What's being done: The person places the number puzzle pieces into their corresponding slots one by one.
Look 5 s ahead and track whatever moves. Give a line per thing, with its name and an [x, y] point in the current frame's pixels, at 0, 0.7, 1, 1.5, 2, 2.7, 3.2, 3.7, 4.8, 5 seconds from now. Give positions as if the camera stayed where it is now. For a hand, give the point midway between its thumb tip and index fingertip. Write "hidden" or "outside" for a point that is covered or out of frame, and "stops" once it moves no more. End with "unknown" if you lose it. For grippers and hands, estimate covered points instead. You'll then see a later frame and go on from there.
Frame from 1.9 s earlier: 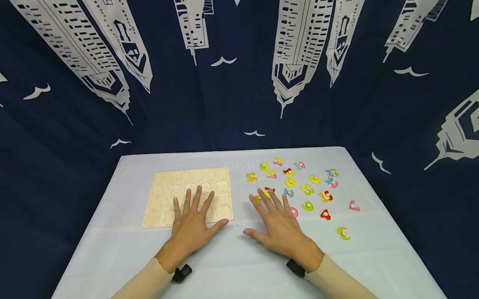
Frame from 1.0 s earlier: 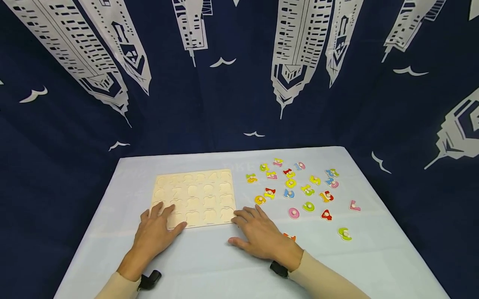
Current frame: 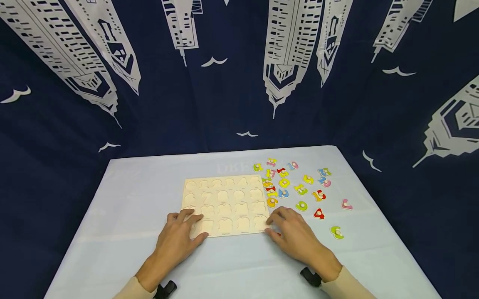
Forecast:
pink number 0 piece: [285, 212] [283, 211] [258, 199] [209, 188] [191, 187] stops
orange number 1 piece: [282, 239] [282, 239] [282, 239] [282, 239] [282, 239] [282, 239] [282, 239] [279, 238] [227, 192] [211, 187]
left hand: [209, 226] [197, 227] stops
right hand: [274, 228] [287, 211] [262, 199] [216, 186] [196, 186] [200, 181] [248, 192] [283, 240] [232, 191] [216, 185]

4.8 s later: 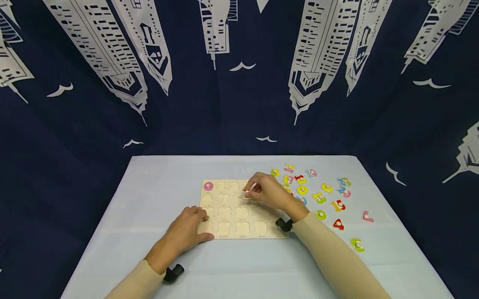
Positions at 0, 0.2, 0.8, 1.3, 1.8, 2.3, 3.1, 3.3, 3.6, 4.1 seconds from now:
orange number 1 piece: [247, 194] [230, 189] [221, 187] stops
blue number 2 piece: [302, 200] [302, 200] [302, 200] [302, 200] [301, 200] [300, 200] [294, 194] [282, 191] [257, 188] [236, 187]
right hand: [252, 194] [236, 187] [224, 187] [235, 182] [283, 185] [305, 201] [299, 194] [287, 190] [263, 186] [241, 184]

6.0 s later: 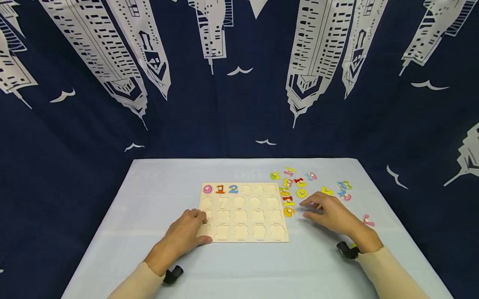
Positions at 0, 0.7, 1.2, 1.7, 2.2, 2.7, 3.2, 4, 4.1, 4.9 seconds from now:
green number 3 piece: [354, 247] [354, 247] [358, 250] [350, 241] [327, 218] [304, 202] [269, 191] [247, 189] stops
right hand: [307, 211] [355, 244] [361, 251] [353, 239] [331, 219] [306, 202] [273, 189] [251, 190] [250, 190] [259, 191]

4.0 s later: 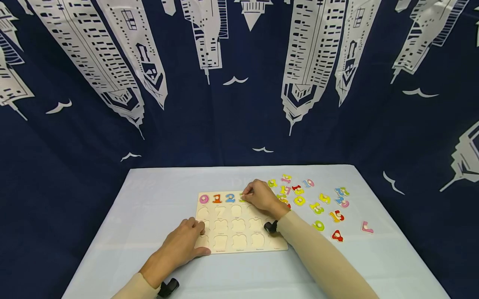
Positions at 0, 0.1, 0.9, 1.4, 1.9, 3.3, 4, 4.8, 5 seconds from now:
red number 4 piece: [338, 236] [338, 236] [338, 236] [338, 236] [338, 236] [308, 215] [262, 199] [255, 197] [256, 197]
right hand: [248, 197] [248, 197] [257, 199] [300, 210] [336, 232] [313, 216] [268, 199] [259, 196] [259, 196]

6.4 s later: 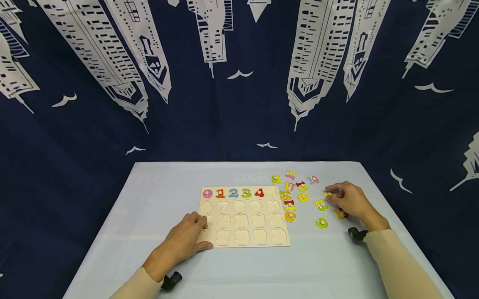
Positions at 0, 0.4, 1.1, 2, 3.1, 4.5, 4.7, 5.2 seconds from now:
yellow number 5 piece: [328, 194] [328, 195] [322, 191] [272, 192] stops
yellow-orange number 6 piece: [290, 217] [290, 217] [290, 217] [290, 217] [290, 217] [289, 216] [289, 215] [281, 207]
right hand: [331, 194] [334, 195] [328, 191] [279, 191] [278, 193] [295, 217] [295, 216] [287, 207]

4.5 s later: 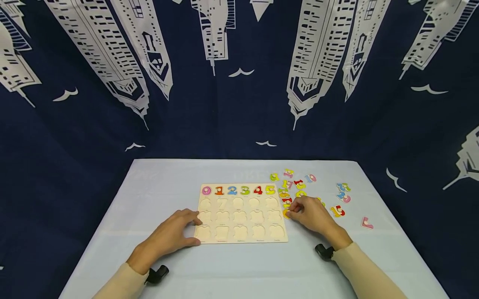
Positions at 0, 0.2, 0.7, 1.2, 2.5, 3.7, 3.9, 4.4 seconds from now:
yellow-orange number 6 piece: [287, 213] [287, 213] [280, 204] [231, 203] [205, 204] stops
right hand: [293, 214] [294, 214] [286, 205] [237, 202] [210, 203] stops

